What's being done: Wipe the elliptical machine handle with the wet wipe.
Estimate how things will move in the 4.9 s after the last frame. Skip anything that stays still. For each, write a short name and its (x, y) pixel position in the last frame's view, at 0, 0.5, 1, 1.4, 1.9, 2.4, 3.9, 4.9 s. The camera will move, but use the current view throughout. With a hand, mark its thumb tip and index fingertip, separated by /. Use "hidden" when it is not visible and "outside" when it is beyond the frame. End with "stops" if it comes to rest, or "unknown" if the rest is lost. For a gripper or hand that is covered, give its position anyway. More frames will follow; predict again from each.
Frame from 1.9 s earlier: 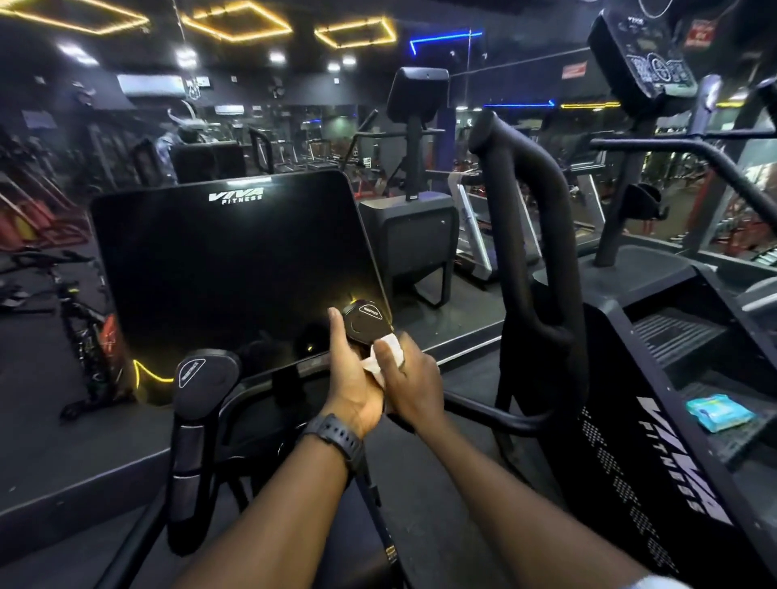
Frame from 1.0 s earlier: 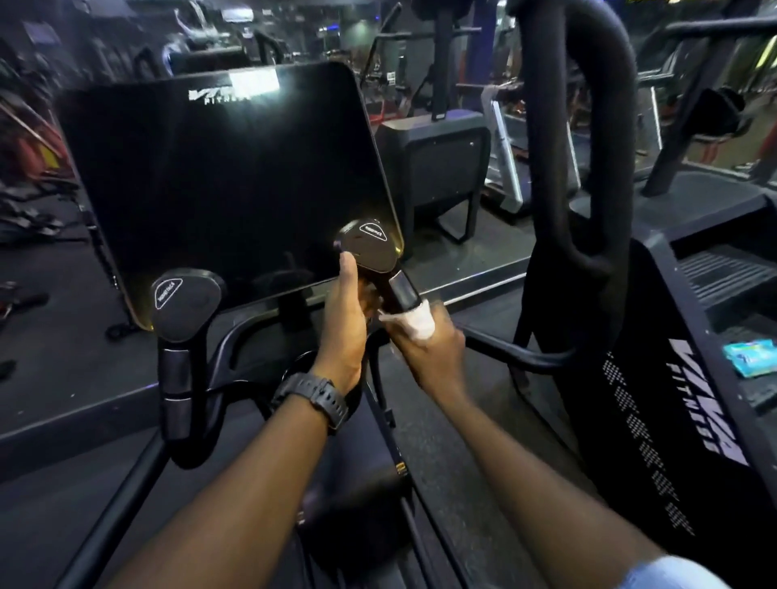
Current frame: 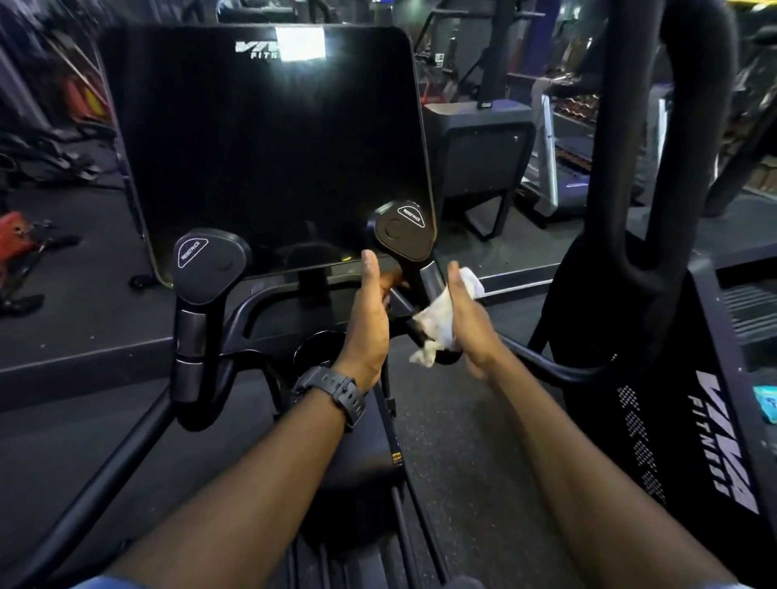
white wet wipe: (442, 317) (393, 228) (430, 298) (447, 356) (428, 334) (438, 343) (410, 346) (380, 303)
left hand: (368, 244)/(419, 259) (328, 238)/(393, 237) (343, 250)/(413, 262) (352, 262)/(406, 261) (352, 259)/(405, 265) (355, 255)/(408, 266) (306, 217)/(381, 219) (314, 219)/(380, 219)
right hand: (449, 265)/(423, 302) (390, 199)/(395, 222) (430, 238)/(402, 266) (454, 302)/(430, 315) (425, 339)/(414, 334) (417, 340)/(410, 343) (425, 377)/(418, 341) (354, 324)/(353, 300)

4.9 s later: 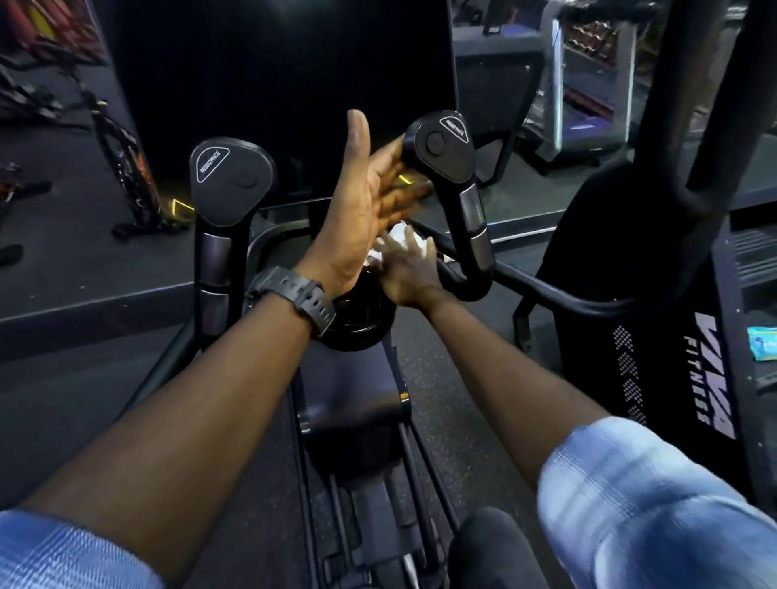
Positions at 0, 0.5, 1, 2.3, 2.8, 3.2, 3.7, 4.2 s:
white wet wipe: (399, 240) (389, 258) (388, 268) (373, 310) (395, 265) (410, 266) (328, 335) (340, 333)
left hand: (350, 128)/(416, 136) (349, 131)/(419, 140) (356, 135)/(423, 147) (354, 186)/(423, 214) (354, 299)/(346, 277) (351, 296)/(348, 274) (281, 271)/(314, 264) (283, 259)/(316, 259)
right hand: (373, 262)/(370, 238) (382, 279)/(381, 249) (355, 292)/(348, 287) (360, 329)/(356, 299) (384, 267)/(406, 256) (403, 251)/(396, 260) (336, 346)/(340, 313) (349, 334)/(361, 324)

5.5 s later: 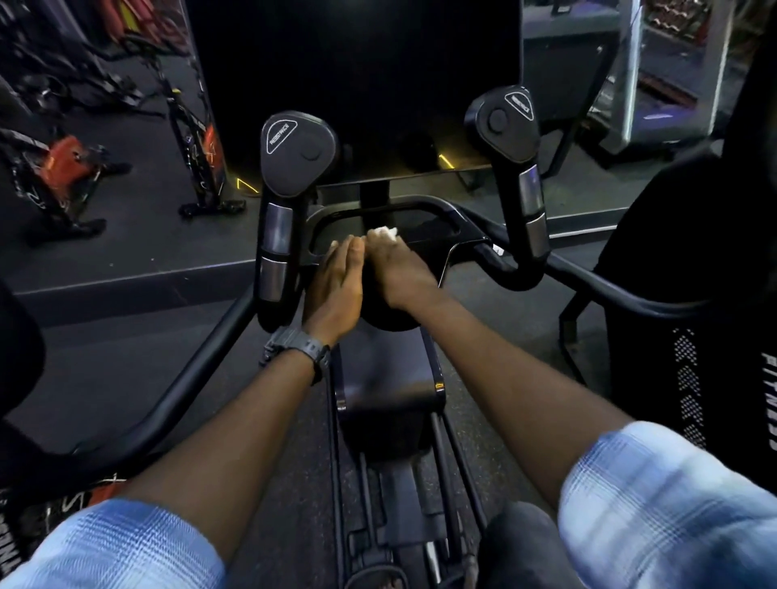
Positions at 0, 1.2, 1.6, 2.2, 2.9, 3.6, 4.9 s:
white wet wipe: (386, 234) (446, 221) (421, 224) (416, 200) (374, 232) (324, 223) (337, 207)
left hand: (354, 243)/(351, 236) (369, 266)/(342, 245) (383, 234)/(362, 229) (365, 242)/(359, 226) (341, 255)/(310, 234) (309, 250)/(288, 238) (313, 223)/(307, 242)
right hand: (372, 269)/(365, 244) (409, 242)/(445, 214) (413, 242)/(424, 221) (392, 225)/(414, 199) (379, 253)/(376, 233) (328, 243)/(323, 221) (322, 238)/(334, 204)

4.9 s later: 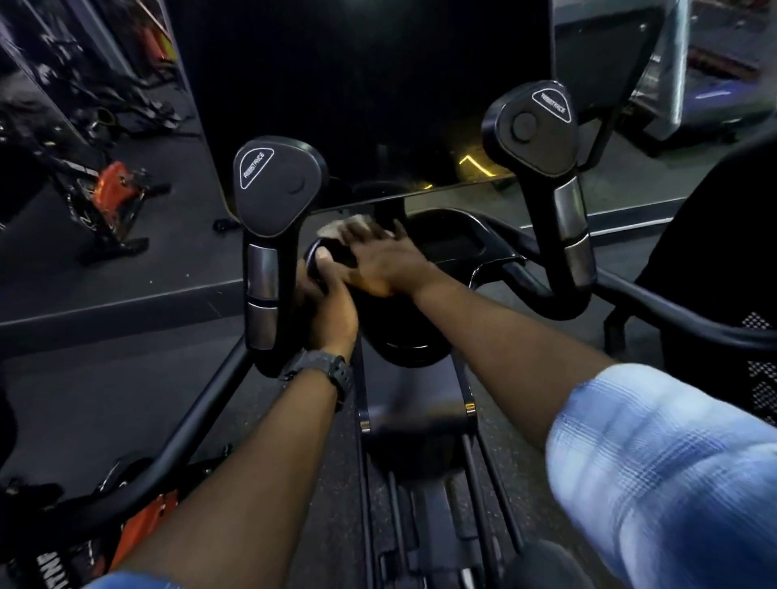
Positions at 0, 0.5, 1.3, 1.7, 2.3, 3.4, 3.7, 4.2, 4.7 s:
white wet wipe: (346, 228) (407, 225) (368, 267) (389, 343) (258, 177) (246, 218) (268, 280) (236, 217) (283, 259)
left hand: (316, 250)/(314, 268) (360, 259)/(324, 258) (347, 279)/(336, 272) (355, 304)/(354, 290) (139, 204)/(233, 215) (6, 148)/(210, 164) (0, 133)/(218, 151) (17, 175)/(219, 159) (51, 211)/(229, 206)
right hand: (330, 264)/(344, 224) (381, 260)/(407, 226) (379, 291)/(368, 259) (406, 364)/(373, 340) (289, 271)/(236, 202) (345, 170)/(251, 204) (355, 159)/(230, 216) (386, 109)/(251, 148) (296, 268)/(321, 201)

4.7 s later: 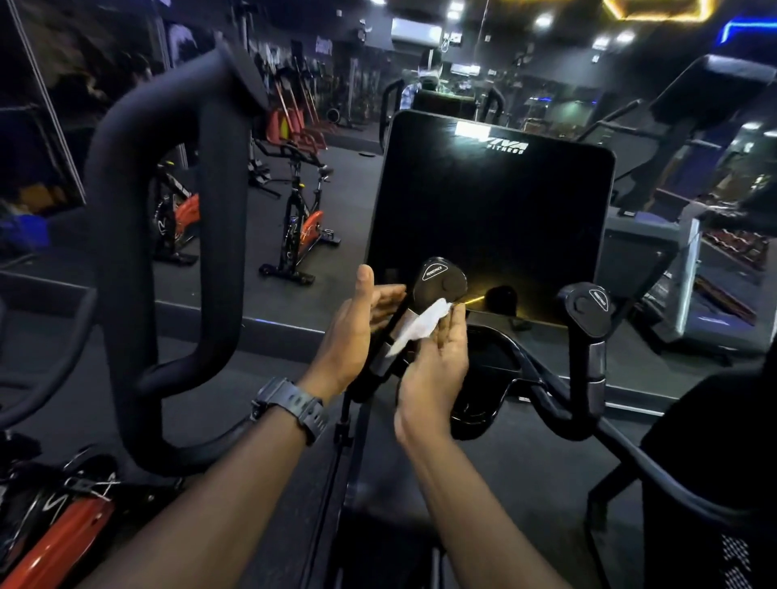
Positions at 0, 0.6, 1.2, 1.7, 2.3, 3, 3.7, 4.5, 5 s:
white wet wipe: (418, 324) (407, 319) (388, 344) (410, 343) (381, 387) (370, 397) (381, 391) hidden hidden
left hand: (359, 265)/(411, 286) (345, 277)/(392, 300) (352, 287)/(388, 296) (356, 297)/(392, 309) (350, 324)/(389, 335) (365, 345)/(384, 360) (366, 355)/(367, 339) (362, 356)/(385, 359) (360, 352)/(384, 358)
right hand: (426, 332)/(453, 300) (369, 371)/(375, 316) (359, 435)/(357, 380) (369, 415)/(373, 354) (347, 380)/(345, 384) (339, 422)/(351, 379) (435, 365)/(374, 350) (366, 379)/(374, 361) (391, 343)/(393, 334)

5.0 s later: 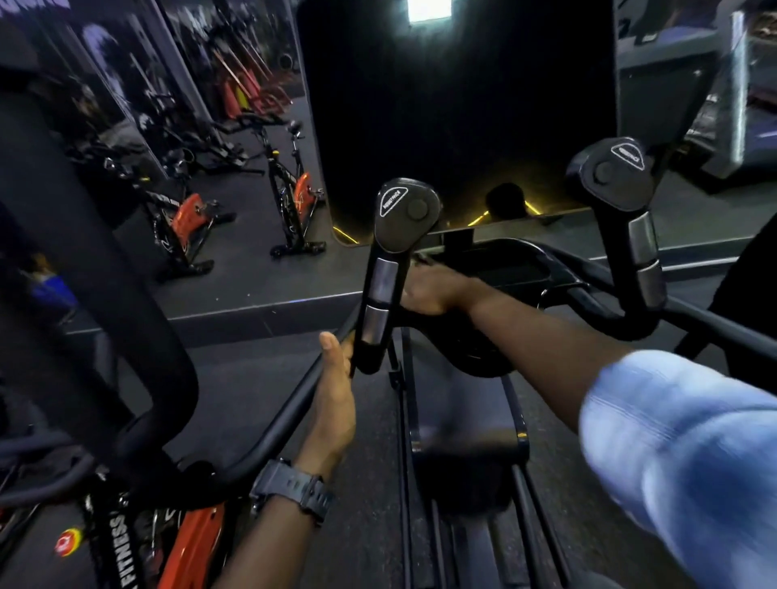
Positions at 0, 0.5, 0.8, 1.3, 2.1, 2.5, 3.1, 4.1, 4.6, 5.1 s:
white wet wipe: hidden (402, 337) (400, 346) (418, 215) (375, 140) (371, 195) (467, 171) (533, 205) (508, 216) (484, 225)
left hand: (333, 331)/(381, 320) (341, 326)/(381, 307) (358, 324)/(349, 277) (322, 217)/(385, 213) (287, 184)/(402, 194) (296, 178)/(414, 213) (301, 178)/(412, 194) (349, 203)/(421, 222) (347, 205)/(419, 212) (348, 210)/(420, 223)
right hand: (391, 296)/(393, 285) (385, 307)/(381, 316) (439, 239)/(352, 288) (518, 112)/(414, 148) (347, 245)/(360, 147) (348, 303)/(349, 208) (431, 215)/(465, 147) (524, 225)/(525, 219) unknown

